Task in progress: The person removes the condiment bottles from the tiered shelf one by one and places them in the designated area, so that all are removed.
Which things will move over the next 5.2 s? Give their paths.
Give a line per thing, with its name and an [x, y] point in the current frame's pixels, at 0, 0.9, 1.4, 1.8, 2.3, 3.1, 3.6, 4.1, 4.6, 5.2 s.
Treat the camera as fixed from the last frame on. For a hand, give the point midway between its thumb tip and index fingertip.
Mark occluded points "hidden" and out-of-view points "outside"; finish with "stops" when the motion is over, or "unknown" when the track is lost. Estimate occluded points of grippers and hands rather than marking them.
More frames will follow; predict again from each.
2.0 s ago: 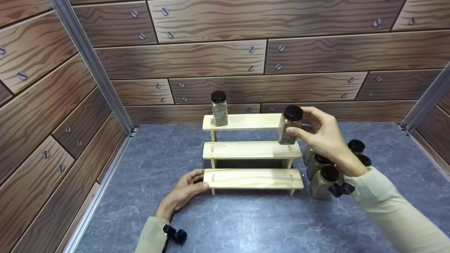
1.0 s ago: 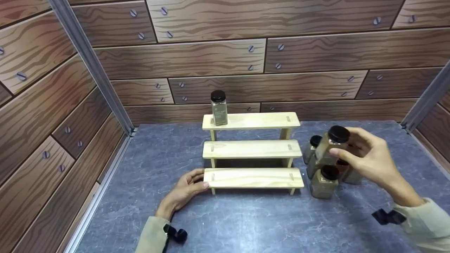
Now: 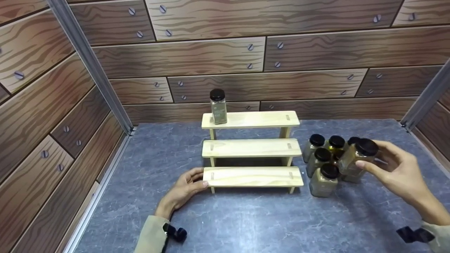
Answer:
black-lidded jar of brown spice: [358, 157] [351, 179] [346, 182] stops
right hand: [362, 157] [355, 180] [349, 182] [348, 183] [352, 178] [324, 149] [286, 136] [257, 123] [239, 113] [226, 106]

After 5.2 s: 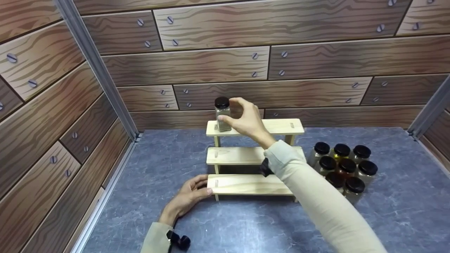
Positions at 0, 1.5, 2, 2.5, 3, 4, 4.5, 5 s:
black-lidded jar of pale green spice: [223, 115] [236, 119] [254, 127] [274, 137] [298, 145] [355, 160] [376, 165] [384, 173]
right hand: [231, 114] [240, 119] [258, 128] [278, 138] [301, 146] [358, 160] [378, 165] [387, 172]

